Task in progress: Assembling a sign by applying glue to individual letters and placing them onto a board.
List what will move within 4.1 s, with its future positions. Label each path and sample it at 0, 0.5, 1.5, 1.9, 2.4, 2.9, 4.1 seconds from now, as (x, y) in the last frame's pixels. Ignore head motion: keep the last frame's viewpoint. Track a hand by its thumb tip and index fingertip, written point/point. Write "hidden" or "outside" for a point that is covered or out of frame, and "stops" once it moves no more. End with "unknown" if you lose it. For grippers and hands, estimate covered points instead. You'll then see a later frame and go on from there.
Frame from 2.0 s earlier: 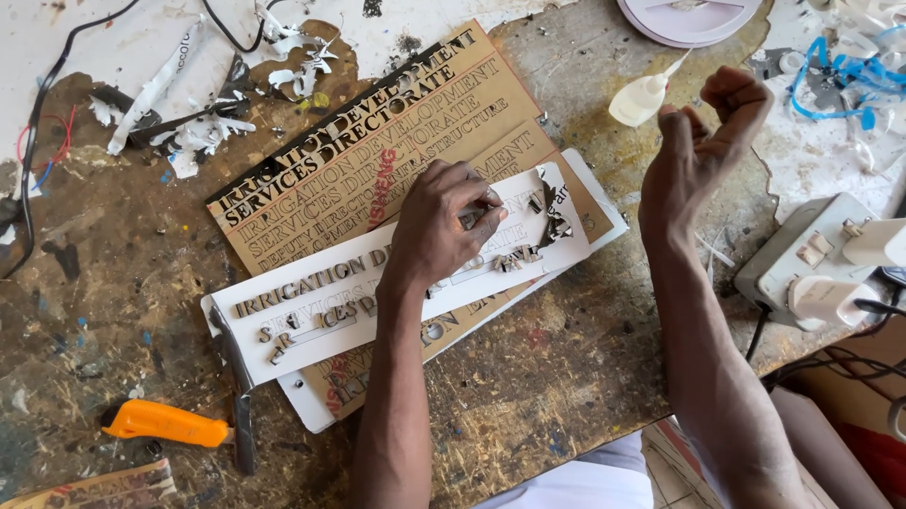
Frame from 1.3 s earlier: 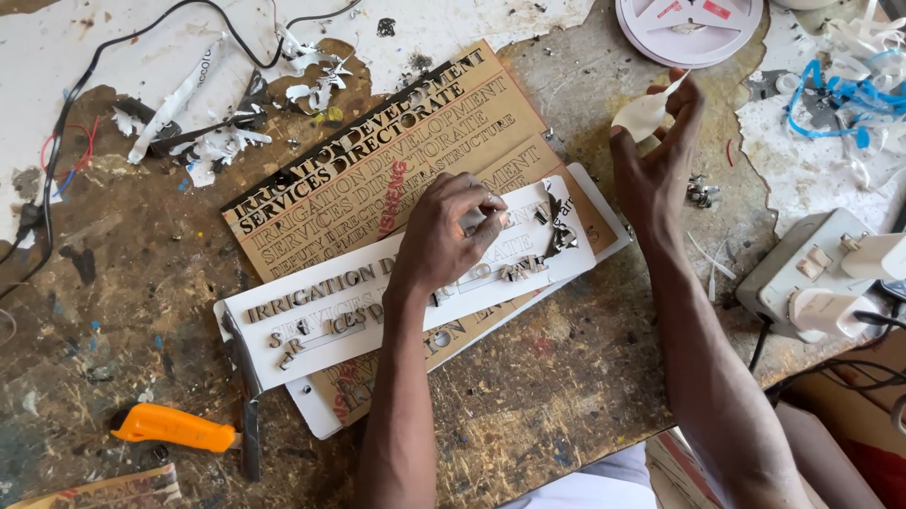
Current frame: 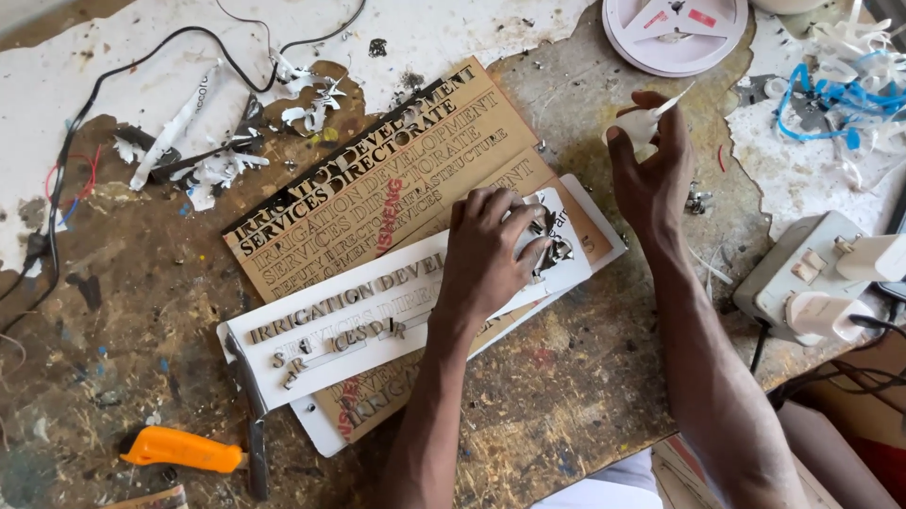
small white glue bottle with thin nozzle: (638, 126) (638, 124) (565, 198) (569, 194) (579, 165) (606, 148) (595, 172)
small cut-out letter N: (539, 226) (535, 225) (522, 217) (525, 213) (513, 220) (513, 217) (501, 213)
left hand: (542, 238)/(537, 215) (539, 231)/(540, 213) (534, 231)/(523, 197) (527, 231)/(524, 211) (514, 230)/(514, 215) (509, 227)/(503, 210) (502, 219)/(493, 208)
right hand: (615, 133)/(632, 99) (612, 130)/(633, 96) (524, 224)/(528, 199) (528, 219)/(535, 197) (559, 184)/(569, 136) (582, 154)/(599, 130) (576, 160)/(586, 172)

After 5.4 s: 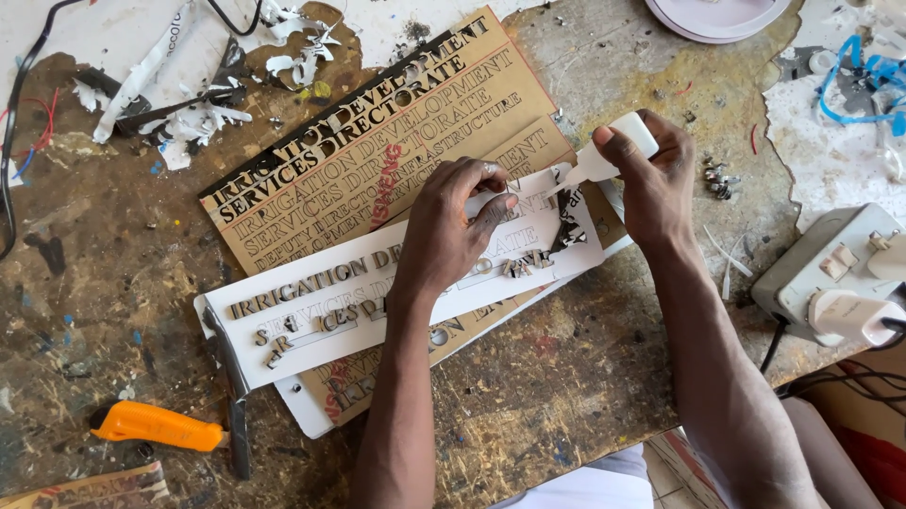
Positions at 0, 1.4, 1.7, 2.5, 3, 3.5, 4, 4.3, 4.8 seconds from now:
right hand: (593, 133)/(601, 151) (588, 123)/(597, 145) (593, 124)/(604, 145) (600, 123)/(611, 143) (608, 129)/(623, 154) (602, 128)/(613, 143) (603, 128)/(615, 142) (607, 124)/(618, 141) (616, 123)/(632, 151)

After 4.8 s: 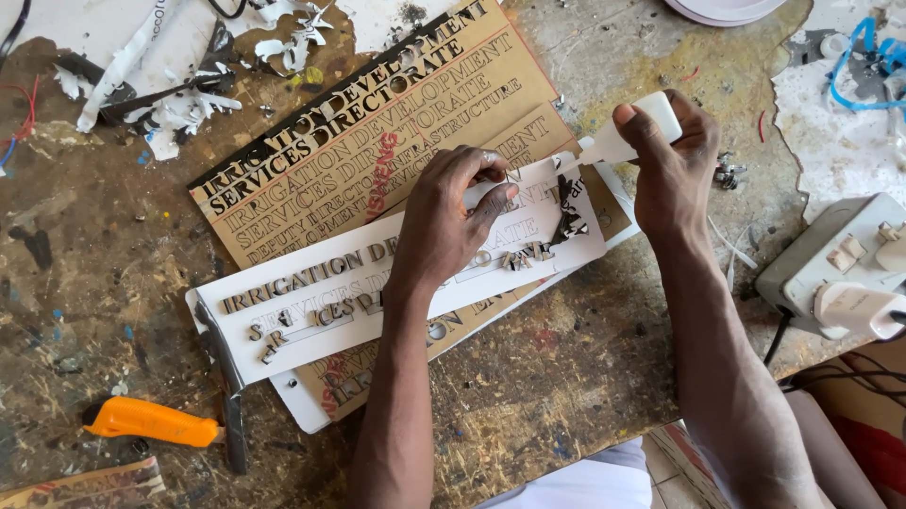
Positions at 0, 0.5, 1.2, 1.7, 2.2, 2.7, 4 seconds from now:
small white glue bottle with thin nozzle: (633, 129) (632, 128) (633, 129) (673, 99) (662, 89) (650, 85) (650, 85)
small cut-out letter N: (514, 175) (514, 175) (515, 176) (515, 177) (525, 189) stops
right hand: (621, 110)/(637, 140) (619, 110)/(635, 140) (620, 110)/(634, 140) (691, 79)/(683, 89) (640, 92)/(679, 59) (702, 101)/(749, 70) (544, 191)/(534, 174)

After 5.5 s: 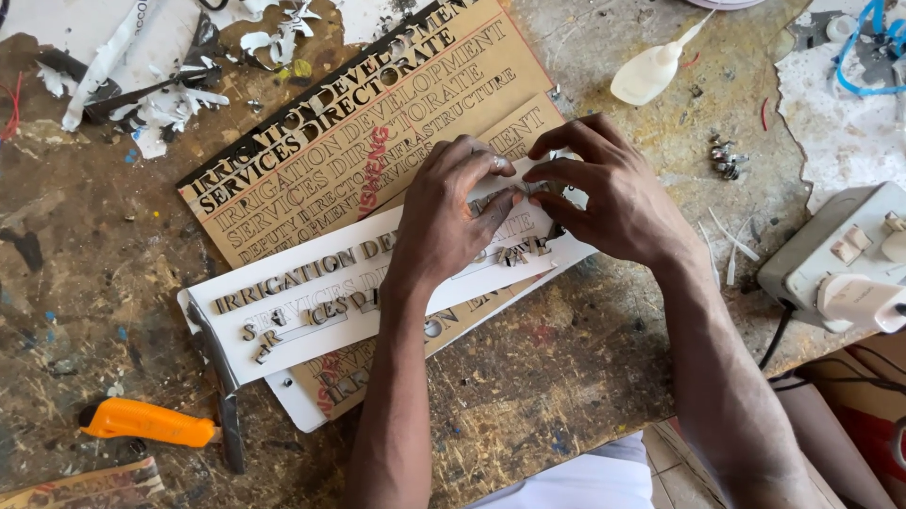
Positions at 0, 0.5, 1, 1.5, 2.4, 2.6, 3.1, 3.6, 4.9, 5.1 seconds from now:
left hand: (519, 194)/(509, 179) (522, 194)/(512, 177) (521, 197)/(510, 181) (511, 190)/(507, 187) (522, 199)/(510, 188) (519, 199)/(506, 181) (517, 200)/(508, 181) (514, 193)/(506, 178) (501, 173)/(509, 162) (510, 186)/(511, 170)

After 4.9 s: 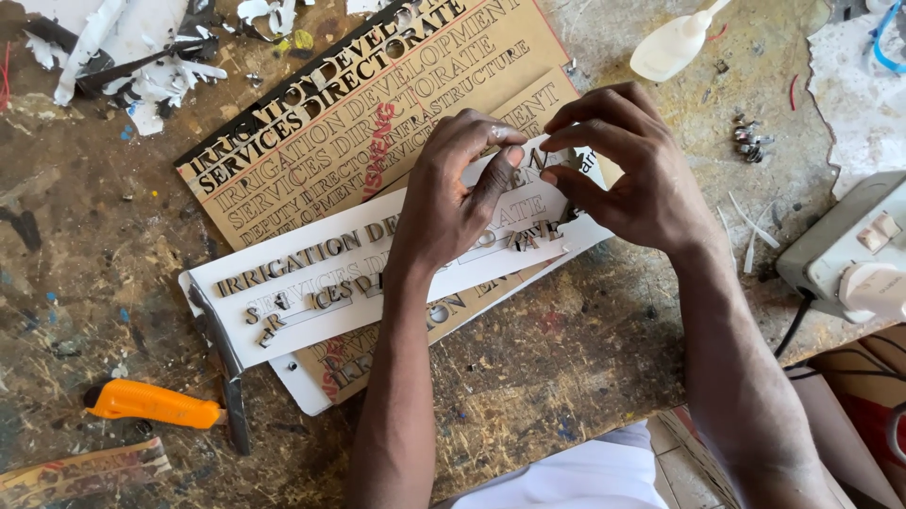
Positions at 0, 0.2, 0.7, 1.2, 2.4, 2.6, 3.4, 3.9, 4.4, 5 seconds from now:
small cut-out letter N: (538, 158) (543, 155) (545, 151) (552, 148) (527, 147) (519, 156) (535, 186) (547, 170) (537, 159) (535, 165)
left hand: (515, 153)/(522, 141) (524, 167)/(525, 150) (541, 172)/(524, 139) (533, 171)/(521, 132) (530, 167)/(525, 135) (519, 183)/(522, 148) (532, 205)/(548, 179) (524, 198)/(547, 147) (518, 162)/(525, 138) (517, 170)/(515, 158)
right hand: (540, 177)/(542, 149) (544, 172)/(549, 145) (555, 169)/(548, 138) (574, 159)/(549, 149) (546, 161)/(540, 142) (545, 164)/(553, 152) (547, 185)/(554, 179) (558, 177)/(566, 164) (538, 167)/(547, 145) (540, 171)/(539, 150)

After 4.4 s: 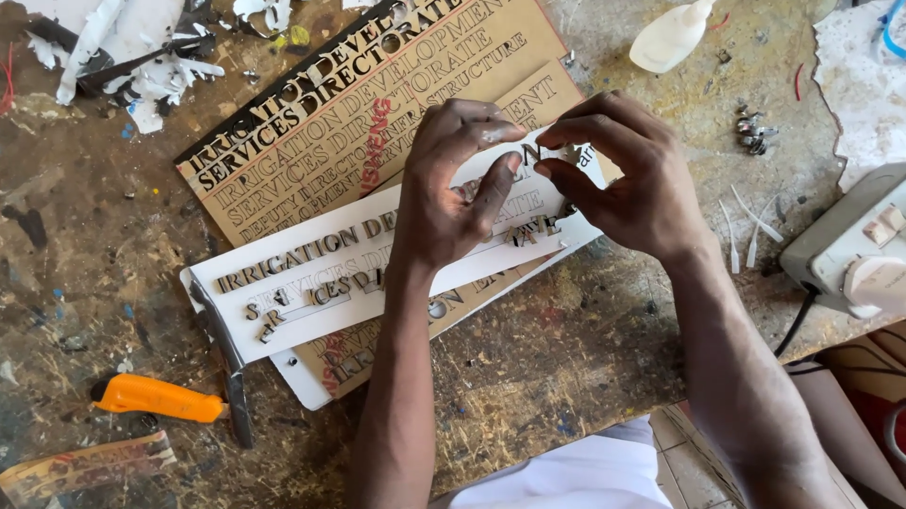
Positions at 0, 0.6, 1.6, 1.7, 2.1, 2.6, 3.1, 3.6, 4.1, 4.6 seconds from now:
left hand: (513, 158)/(521, 133) (513, 165)/(511, 153) (525, 170)/(514, 155) (521, 175)/(510, 160) (538, 173)/(515, 156) (529, 162)/(514, 152) (530, 157)/(519, 138) (527, 160)/(517, 126) (527, 160)/(514, 138) (519, 155)/(514, 142)

